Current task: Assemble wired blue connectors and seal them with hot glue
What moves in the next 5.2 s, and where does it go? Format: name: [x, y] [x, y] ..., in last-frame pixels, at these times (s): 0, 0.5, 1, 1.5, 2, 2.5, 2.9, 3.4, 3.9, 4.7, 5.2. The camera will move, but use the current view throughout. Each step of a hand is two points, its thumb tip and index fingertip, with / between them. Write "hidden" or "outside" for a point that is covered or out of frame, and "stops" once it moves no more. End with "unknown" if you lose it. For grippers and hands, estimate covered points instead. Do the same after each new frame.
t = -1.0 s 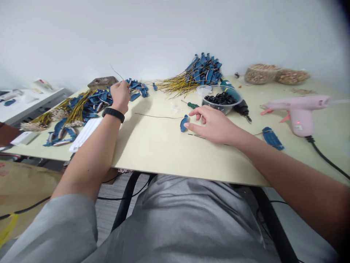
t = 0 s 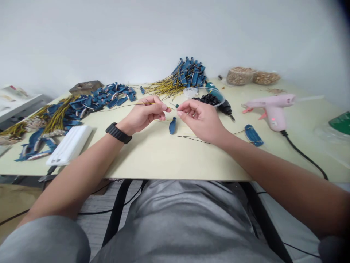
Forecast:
yellow and black wire pair: [131, 105] [149, 105] [141, 125] [140, 137] [137, 137] [137, 136] [138, 136] stops
left hand: [170, 109]/[160, 108] [162, 110]/[157, 103] [105, 68]/[107, 78] [156, 110]/[154, 110] [172, 126]/[167, 132] [173, 126]/[171, 130] [173, 126]/[170, 129] [173, 125]/[169, 130] [173, 126]/[170, 130] [171, 131]/[172, 131] [170, 131]/[172, 132]
right hand: [177, 114]/[177, 114] [178, 113]/[180, 116] [177, 125]/[178, 127] [177, 128]/[177, 131] [175, 128]/[177, 130] [176, 126]/[176, 128] [177, 126]/[177, 129] [178, 127]/[176, 129] [178, 127]/[176, 130] stops

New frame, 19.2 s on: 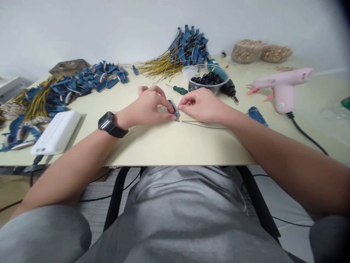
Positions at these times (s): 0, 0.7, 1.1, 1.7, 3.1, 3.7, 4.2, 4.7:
blue connector with wire leads: [173, 109] [172, 109] [173, 109] [171, 109] [169, 108] [166, 99] stops
yellow and black wire pair: [135, 126] [136, 125] [137, 125] [139, 132] [159, 150] [159, 145] [159, 148] [160, 148]
left hand: [175, 118]/[173, 116] [167, 106]/[168, 99] [169, 114]/[172, 96] [165, 114]/[167, 97] [159, 113]/[162, 99] [169, 112]/[171, 99] [172, 113]/[176, 97] [175, 113]/[177, 100]
right hand: [181, 108]/[178, 112] [180, 108]/[179, 110] [173, 118]/[177, 111] [177, 117]/[178, 111] [178, 111]/[179, 111] [173, 106]/[177, 106] [172, 106]/[175, 106] [170, 106]/[176, 105]

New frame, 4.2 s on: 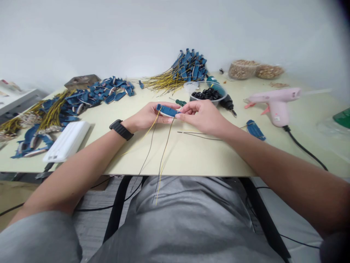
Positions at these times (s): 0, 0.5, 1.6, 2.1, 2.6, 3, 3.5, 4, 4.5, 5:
blue connector with wire leads: [168, 111] [168, 110] [171, 108] [173, 105] [175, 104] [174, 105] [170, 109] stops
yellow and black wire pair: [162, 158] [163, 158] [179, 157] [181, 154] [182, 153] [182, 154] [182, 158] stops
left hand: [175, 125]/[179, 110] [178, 125]/[180, 112] [176, 121]/[176, 108] [154, 139]/[150, 136] [164, 148]/[164, 148] [168, 121]/[169, 112] [180, 126]/[182, 107] [181, 125]/[183, 108] [181, 124]/[180, 106] [183, 122]/[180, 107]
right hand: [175, 118]/[178, 118] [173, 118]/[178, 118] [176, 113]/[181, 110] [178, 110]/[184, 109] [180, 109]/[185, 107] [178, 109]/[183, 108] [177, 113]/[181, 112] stops

